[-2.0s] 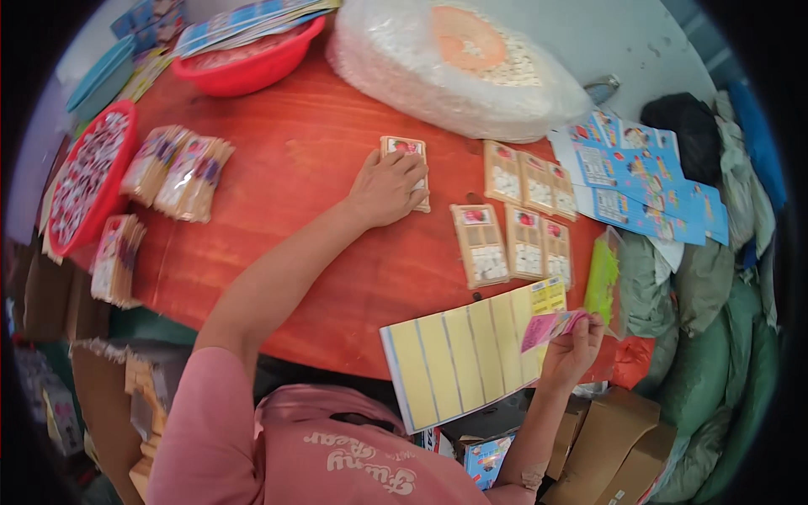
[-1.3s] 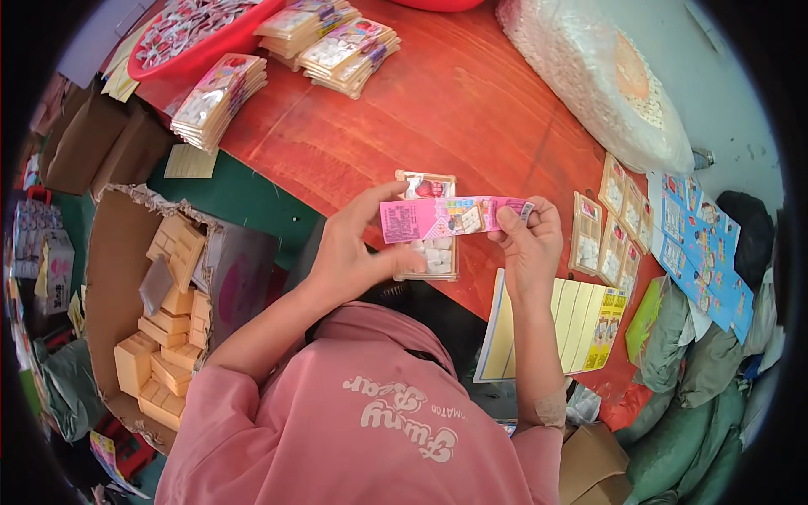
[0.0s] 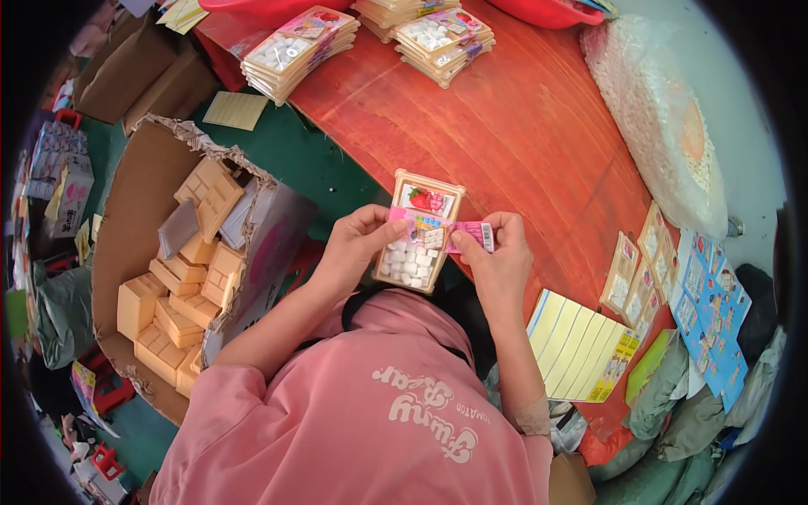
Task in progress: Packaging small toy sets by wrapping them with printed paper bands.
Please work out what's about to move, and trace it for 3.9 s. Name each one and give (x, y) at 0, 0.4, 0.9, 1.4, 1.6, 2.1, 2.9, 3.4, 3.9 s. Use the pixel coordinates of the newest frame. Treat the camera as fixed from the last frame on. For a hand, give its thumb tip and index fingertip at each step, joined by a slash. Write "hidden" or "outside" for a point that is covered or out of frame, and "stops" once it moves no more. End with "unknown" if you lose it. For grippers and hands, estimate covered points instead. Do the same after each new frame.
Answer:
beige toy tray with white pieces: (418, 232) (405, 232) (384, 229) (399, 209) (427, 173) (449, 28) (434, 22) stops
pink printed paper band: (436, 232) (413, 216) (392, 209) (401, 189) (427, 161) (458, 21) (444, 17) stops
yellow printed paper band: (614, 365) (614, 365) (614, 365) (614, 365) (614, 365) (614, 365) (618, 355) (587, 383) (586, 383)
stack of label sheets with yellow backing: (581, 348) (581, 348) (581, 348) (581, 348) (581, 348) (581, 348) (564, 356) (553, 346) (552, 346)
left hand: (402, 224)/(400, 221) (380, 216)/(404, 227) (377, 216)/(408, 237) (379, 183)/(401, 187) (400, 152)/(413, 161) (398, 124)/(405, 122) (584, 329)/(589, 316) (582, 316)/(583, 310) (581, 315)/(582, 309)
right hand: (461, 230)/(482, 227) (428, 212)/(425, 215) (406, 216)/(416, 218) (450, 212)/(432, 206) (449, 198)/(447, 182) (459, 26)/(456, 29) (592, 360)/(597, 357) (601, 358)/(618, 346) (592, 368)/(610, 349)

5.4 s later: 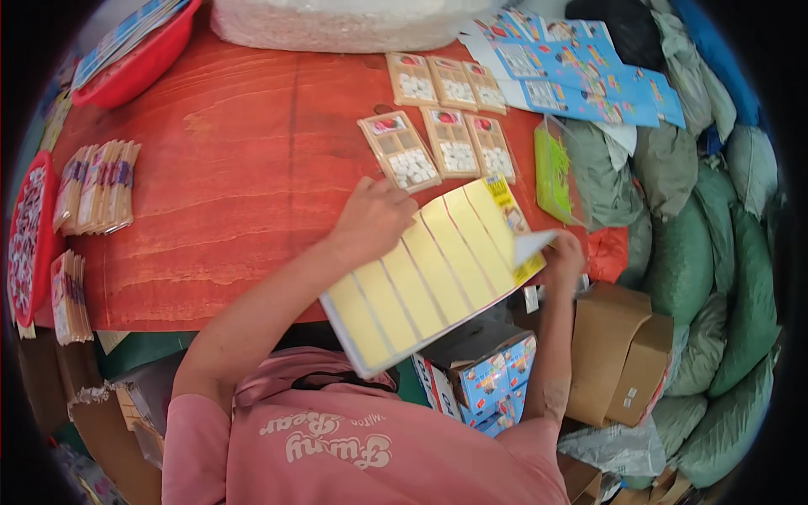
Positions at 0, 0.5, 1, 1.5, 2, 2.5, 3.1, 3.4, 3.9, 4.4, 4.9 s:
beige toy tray with white pieces: (399, 151) (398, 149) (224, 265) (210, 289) (210, 289) (192, 344) (186, 358) (175, 372) (160, 335) (87, 178) (86, 181)
yellow printed paper band: (530, 247) (603, 213) (268, 226) (147, 302) (201, 275) (189, 333) (177, 349) (163, 360) (152, 327) (86, 161) (88, 169)
left hand: (407, 221)/(402, 216) (430, 181)/(426, 156) (262, 298)/(248, 257) (153, 304)/(151, 280) (189, 285)/(179, 280) (179, 344)/(191, 338) (174, 351)/(190, 327) (177, 351)/(194, 338) (152, 322)/(158, 315) (145, 287)/(148, 273) (167, 277)/(154, 266)
right hand: (556, 235)/(555, 232) (614, 217)/(620, 218) (323, 212)/(343, 163) (226, 218)/(239, 190) (254, 230)/(266, 205) (219, 301)/(223, 276) (188, 316)/(194, 313) (170, 350)/(180, 342) (172, 325)/(172, 303) (104, 155)/(105, 155) (201, 163)/(209, 154)

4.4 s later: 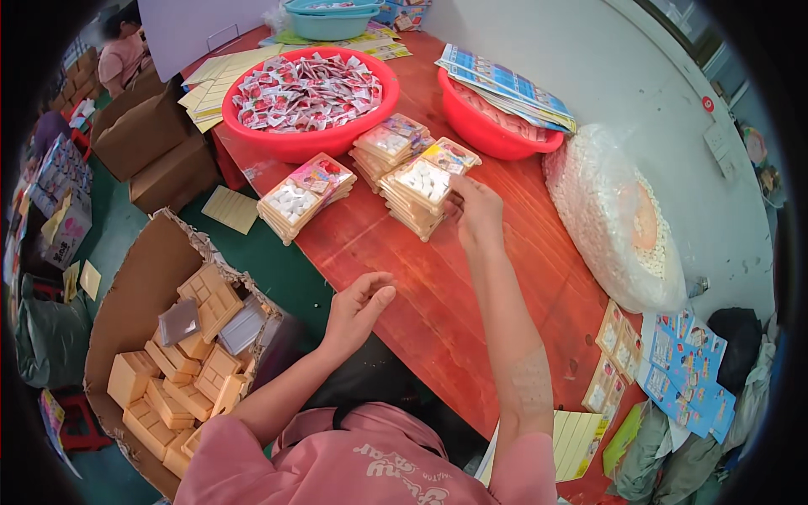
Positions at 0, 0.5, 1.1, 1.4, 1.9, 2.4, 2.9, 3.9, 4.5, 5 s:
beige toy tray with white pieces: (601, 383) (601, 383) (601, 383) (601, 383) (585, 388) (567, 362) stops
beige toy tray with white pieces: (614, 398) (614, 398) (614, 398) (614, 398) (621, 398) (608, 392) (596, 386) (594, 374) stops
beige toy tray with white pieces: (610, 328) (610, 328) (610, 328) (610, 328) (576, 310) (528, 266) stops
beige toy tray with white pieces: (624, 346) (624, 346) (624, 346) (624, 346) (594, 325) (552, 286) stops
beige toy tray with white pieces: (634, 360) (634, 360) (634, 360) (631, 356) (613, 337) (582, 304) stops
yellow printed paper band: (592, 447) (592, 447) (599, 445) (600, 442) (596, 443) (591, 444) (586, 445) (527, 435) (521, 438) (628, 491)
stack of label sheets with yellow backing: (555, 446) (555, 446) (549, 445) (547, 448) (543, 446) (538, 444) (533, 442) (477, 414) (472, 413) (482, 424)
left hand: (387, 290)/(388, 278) (423, 312)/(420, 294) (531, 440)/(551, 417) (528, 445)/(548, 426) unknown
right hand: (452, 175)/(449, 174) (518, 286)/(518, 281) (633, 368)/(640, 368) (629, 349)/(639, 346) (593, 337)/(609, 324) (603, 343)/(616, 333) (589, 388)/(601, 378) (551, 402)/(558, 391) (536, 415)/(542, 400) (631, 487)/(633, 487)

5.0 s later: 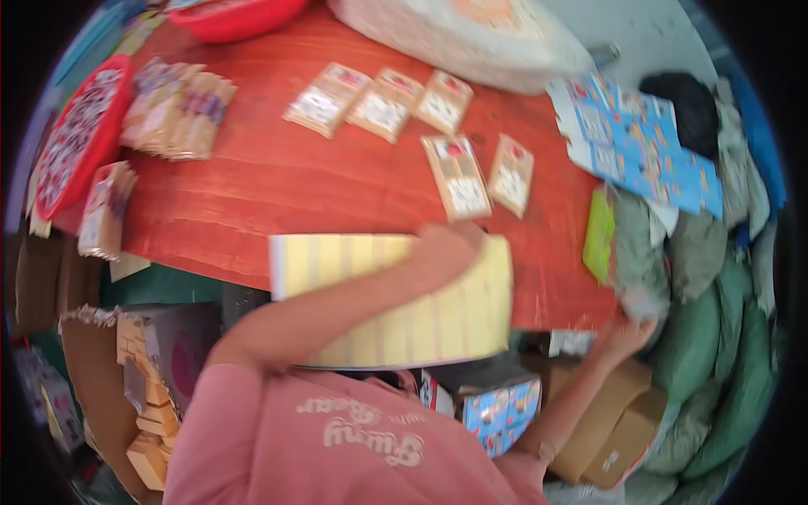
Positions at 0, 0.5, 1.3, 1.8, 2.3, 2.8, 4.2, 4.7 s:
beige toy tray with white pieces: (327, 98) (327, 98) (277, 230) (265, 236) (265, 236) (230, 286) (211, 309) (224, 234)
yellow printed paper band: (641, 303) (538, 249) (362, 208) (263, 192) (292, 212) (247, 271) (213, 294) (226, 221)
stack of label sheets with yellow backing: (391, 300) (455, 284) stops
left hand: (463, 244)/(462, 242) (410, 134)/(412, 129) (310, 251)/(255, 214) (197, 216)/(215, 205) (247, 223)/(233, 199) (214, 280)/(207, 280) (219, 293)/(239, 285) (206, 223)/(215, 219)
right hand: (640, 301)/(643, 300) (582, 252)/(596, 249) (396, 175)/(413, 139) (310, 177)/(332, 158) (326, 202)/(352, 192) (276, 257)/(297, 236) (210, 283)/(225, 281) (236, 230)/(243, 206)

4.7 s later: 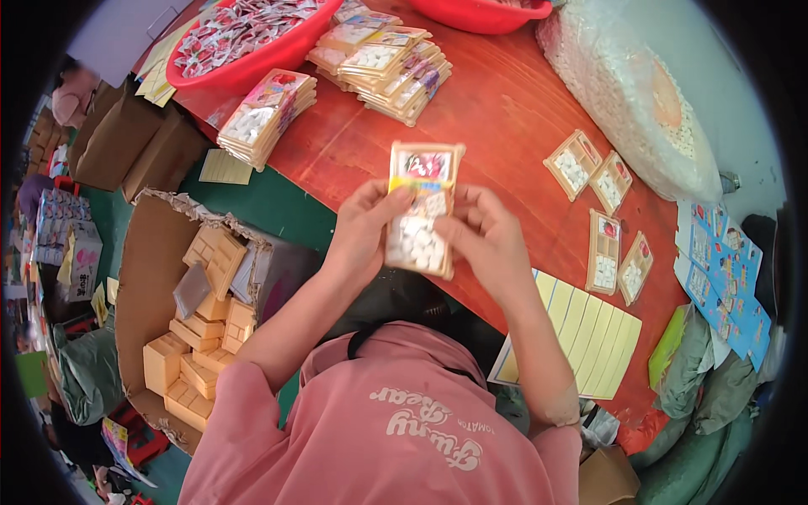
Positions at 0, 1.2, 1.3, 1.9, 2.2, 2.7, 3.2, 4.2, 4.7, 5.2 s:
beige toy tray with white pieces: (422, 210) (475, 120) stops
yellow printed paper band: (422, 197) (482, 110) stops
blue printed paper band: hidden (746, 321) (748, 319) (661, 250) (535, 308) (536, 356) (542, 377) (563, 351) (543, 362) (604, 388)
stack of label sheets with yellow backing: (571, 337) (694, 345) (696, 341) (617, 319) (575, 353) (586, 359) (596, 365) (603, 362) (596, 358) (603, 337)
left hand: (400, 188)/(401, 186) (632, 287)/(652, 235) (627, 279)/(638, 224) (618, 262)/(618, 239) (572, 276)/(576, 251) (548, 309)/(543, 310) (545, 349)/(545, 352) (547, 357)/(548, 353) (553, 323)/(547, 328) (555, 297)/(547, 294)
right hand: (442, 214)/(445, 193) (664, 392)/(672, 380) (672, 390)/(678, 377) (611, 352)/(612, 335) (595, 365)/(593, 354) (564, 324)/(568, 320) (554, 358)/(554, 353) (551, 361)/(553, 360) (569, 358)/(566, 347) (644, 380)/(639, 380)

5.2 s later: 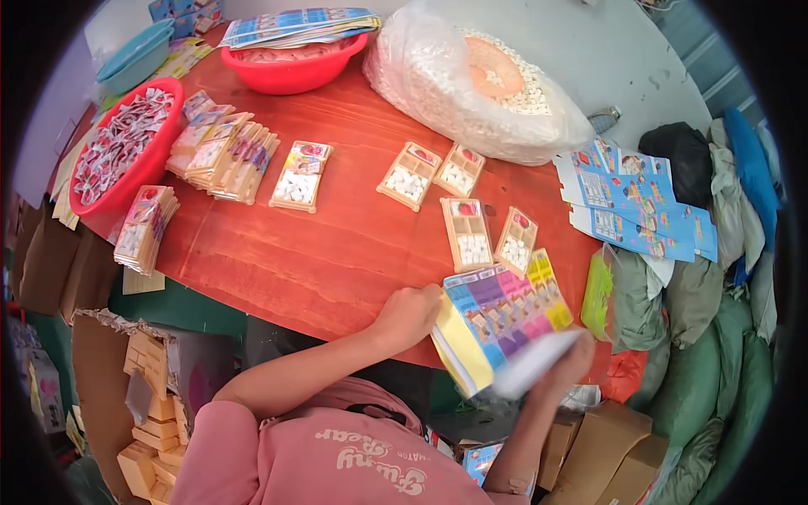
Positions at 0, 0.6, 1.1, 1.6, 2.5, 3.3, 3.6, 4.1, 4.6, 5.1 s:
beige toy tray with white pieces: (410, 175) (415, 174) (334, 278) (299, 300) (322, 296) (279, 326) (278, 328) (262, 330) (268, 284) (308, 162)
blue printed paper band: (537, 361) (547, 297) (472, 292) (365, 271) (331, 285) (293, 323) (287, 320) (262, 316) (265, 276) (310, 153)
left hand: (437, 301)/(427, 301) (425, 168)/(424, 144) (370, 311)/(334, 264) (328, 344)/(274, 253) (291, 289)/(279, 271) (267, 325)/(258, 315) (257, 322)/(262, 313) (260, 318)/(278, 314) (247, 277)/(255, 269) (273, 193)/(263, 175)
right hand: (578, 334)/(572, 337) (590, 319)/(591, 315) (525, 292)/(534, 276) (414, 255)/(409, 232) (364, 279)/(386, 268) (307, 317)/(324, 299) (315, 288)/(323, 291) (262, 307)/(272, 310) (289, 281)/(291, 273) (326, 167)/(325, 165)

